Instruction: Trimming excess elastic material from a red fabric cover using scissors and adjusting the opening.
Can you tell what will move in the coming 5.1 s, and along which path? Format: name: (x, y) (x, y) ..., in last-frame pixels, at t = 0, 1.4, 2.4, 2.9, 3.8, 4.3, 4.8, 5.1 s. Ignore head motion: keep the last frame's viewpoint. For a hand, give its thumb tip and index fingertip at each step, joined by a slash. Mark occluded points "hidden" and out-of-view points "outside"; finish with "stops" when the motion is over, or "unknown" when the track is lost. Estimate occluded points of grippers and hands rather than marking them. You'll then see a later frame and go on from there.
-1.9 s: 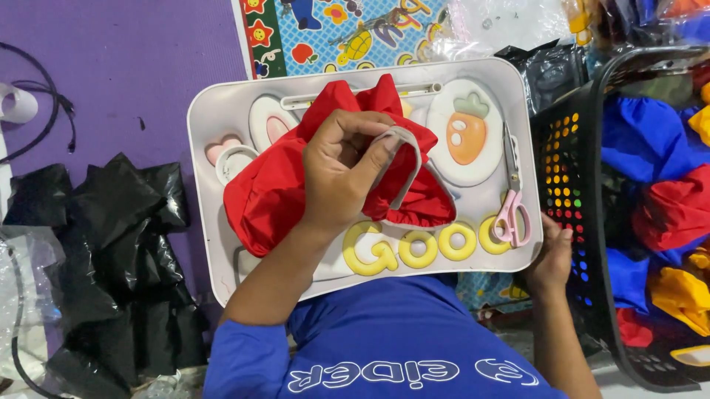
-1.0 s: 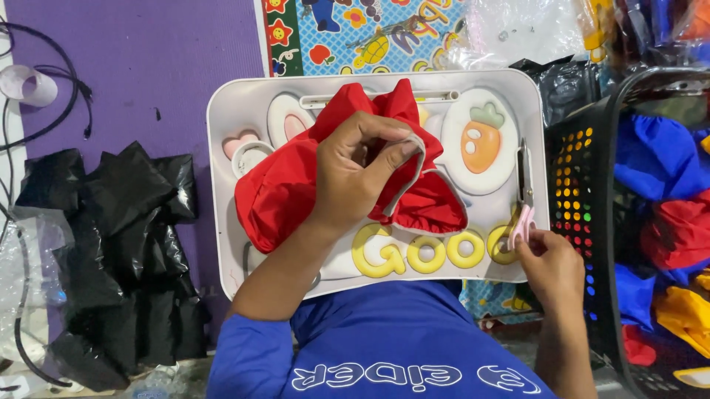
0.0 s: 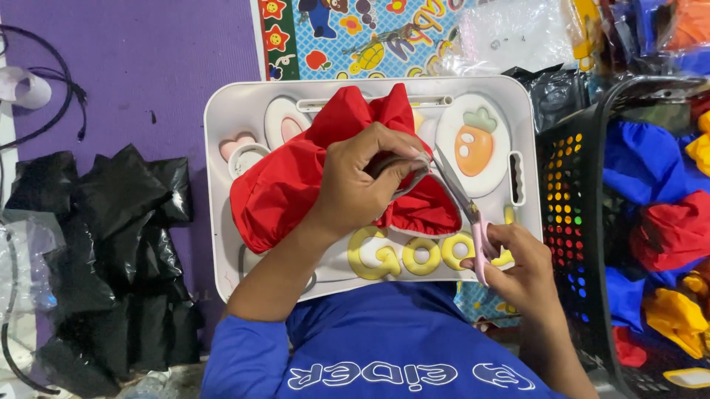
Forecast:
pink-handled scissors: (470, 211) (465, 217) (481, 207) (460, 208) (494, 210) (479, 216) stops
left hand: (422, 160)/(418, 158) (416, 164)/(408, 163) (421, 171)/(413, 160) (419, 172)/(410, 160) (415, 170)/(399, 160) (407, 182)/(385, 161) (406, 189)/(387, 160) (406, 190)/(393, 159)
right hand: (463, 260)/(480, 235) (455, 269)/(473, 239) (456, 270)/(476, 233) (448, 254)/(470, 233) (471, 272)/(490, 240) (486, 268)/(499, 244) (482, 268)/(503, 241) (498, 263)/(504, 238)

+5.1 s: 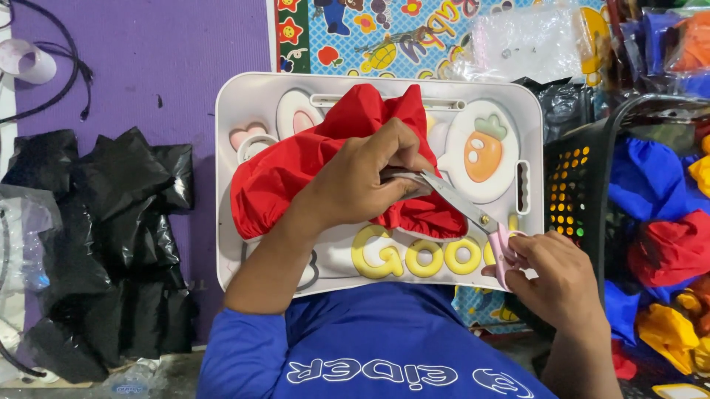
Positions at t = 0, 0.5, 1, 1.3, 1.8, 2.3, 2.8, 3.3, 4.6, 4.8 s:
red fabric cover with grey elastic: (314, 164) (311, 163) (308, 163) (305, 165) (306, 165) (308, 164) (308, 164) (307, 163) (301, 162) (298, 162)
pink-handled scissors: (483, 219) (485, 224) (503, 212) (491, 213) (465, 213) (470, 208) (488, 206) (467, 205) (466, 201) (486, 203)
left hand: (419, 190)/(409, 158) (418, 191)/(404, 155) (421, 185)/(424, 143) (424, 174)/(419, 153) (416, 166)/(408, 152) (415, 170)/(412, 157) (416, 168)/(412, 155) (411, 172)/(404, 159) (408, 172)/(394, 160) (408, 170)/(393, 155)
right hand: (503, 269)/(511, 244) (486, 282)/(509, 247) (485, 268)/(504, 240) (465, 270)/(487, 240) (458, 271)/(482, 240) (485, 257)/(495, 232) (477, 264)/(491, 238) (476, 254)/(490, 227) (484, 241)/(491, 230) (473, 249)/(497, 229)

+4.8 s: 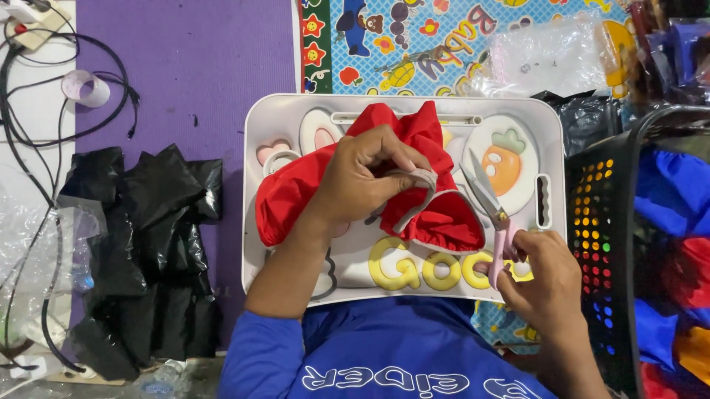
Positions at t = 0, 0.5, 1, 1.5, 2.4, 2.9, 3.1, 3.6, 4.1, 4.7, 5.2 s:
red fabric cover with grey elastic: (316, 176) (318, 177) (315, 175) (319, 175) (333, 176) (332, 179) (335, 179) (336, 179) (335, 181) (329, 178) (323, 183)
pink-handled scissors: (499, 217) (477, 220) (513, 211) (540, 186) (513, 111) (516, 107) (509, 104) (496, 123) (493, 120) (482, 140) (475, 159)
left hand: (419, 183)/(403, 169) (421, 186)/(407, 173) (419, 177)/(431, 150) (428, 168)/(428, 163) (434, 186)/(458, 171) (434, 176)/(442, 170) (435, 176)/(449, 158) (443, 200)/(456, 168) (447, 174)/(451, 148) (426, 161)/(431, 149) (426, 165)/(425, 144)
right hand: (487, 263)/(511, 243) (489, 266)/(497, 243) (491, 266)/(508, 241) (479, 240)/(508, 216) (467, 173)/(489, 161) (469, 171)/(495, 156) (460, 163)/(490, 151) (448, 179)/(473, 168) (438, 175)/(461, 166) (431, 196)/(457, 182) (436, 213)/(464, 195)

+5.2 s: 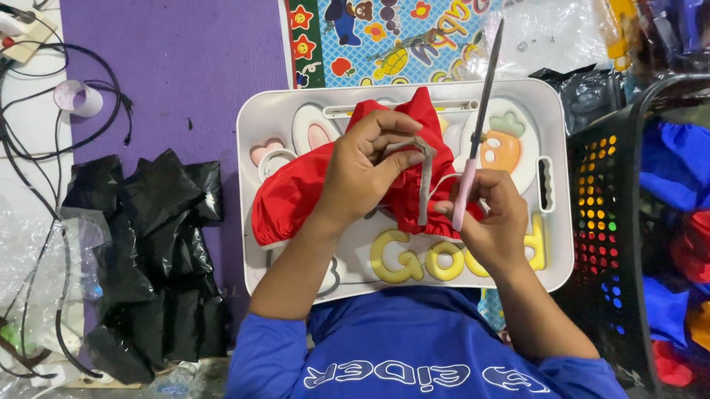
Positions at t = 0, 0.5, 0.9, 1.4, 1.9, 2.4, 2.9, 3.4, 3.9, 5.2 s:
pink-handled scissors: (475, 144) (478, 198) (475, 192) (473, 198) (472, 192) (474, 193) (488, 192) (474, 193) (474, 191) (465, 193)
left hand: (423, 154)/(421, 131) (420, 153)/(416, 138) (421, 156)/(419, 143) (418, 157)/(418, 145) (416, 163)/(420, 147) (412, 166)/(418, 151) (414, 168)/(417, 155) (409, 176)/(419, 160) (405, 179)/(416, 165) (412, 175)/(418, 155)
right hand: (437, 201)/(465, 182) (474, 237)/(493, 218) (477, 241)/(490, 217) (482, 243)/(492, 223) (487, 235)/(492, 216) (489, 230)/(495, 220) (488, 238)/(504, 219) (487, 234)/(496, 216) (489, 231)/(499, 216) (479, 239)/(485, 218)

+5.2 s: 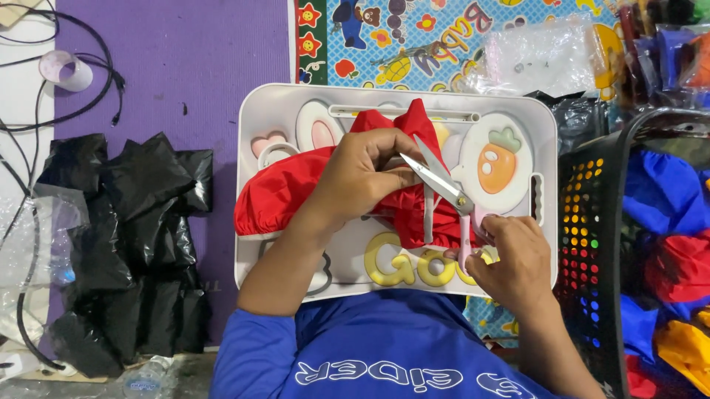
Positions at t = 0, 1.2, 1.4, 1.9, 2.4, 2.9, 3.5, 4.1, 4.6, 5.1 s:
pink-handled scissors: (461, 202) (464, 202) (476, 197) (486, 211) (476, 206) (478, 205) (477, 203) (491, 201) (469, 206) (469, 205)
right hand: (471, 247)/(480, 226) (473, 242)/(482, 226) (481, 241)/(486, 224) (491, 243)/(502, 229) (482, 236)/(500, 227) (485, 237)/(502, 225) (489, 233)/(498, 223) (502, 237)/(502, 229) (478, 241)/(490, 227) (475, 237)/(488, 226)

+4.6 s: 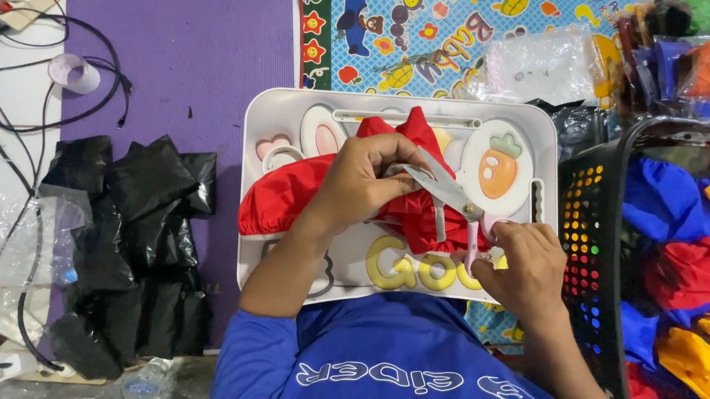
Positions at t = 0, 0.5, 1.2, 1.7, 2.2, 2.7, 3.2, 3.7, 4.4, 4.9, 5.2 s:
pink-handled scissors: (469, 209) (469, 208) (465, 205) (482, 202) (533, 205) (535, 210) (476, 210) (477, 205) (516, 204) (489, 209) (489, 206)
left hand: (419, 185)/(425, 169) (418, 184)/(424, 168) (419, 181)/(423, 162) (420, 179)/(424, 166) (419, 172)/(426, 154) (424, 175)/(432, 159) (416, 184)/(430, 167) (419, 186)/(432, 170) (423, 178)/(425, 168) (423, 186)/(418, 167) (425, 183)/(414, 170)
right hand: (477, 245)/(489, 230) (475, 240)/(487, 229) (477, 238)/(488, 230) (493, 240)/(496, 232) (534, 250)/(546, 246) (510, 251)/(537, 238) (491, 247)/(504, 227) (495, 241)/(507, 224) (496, 245)/(528, 229) (505, 246)/(523, 230) (510, 239)/(523, 226)

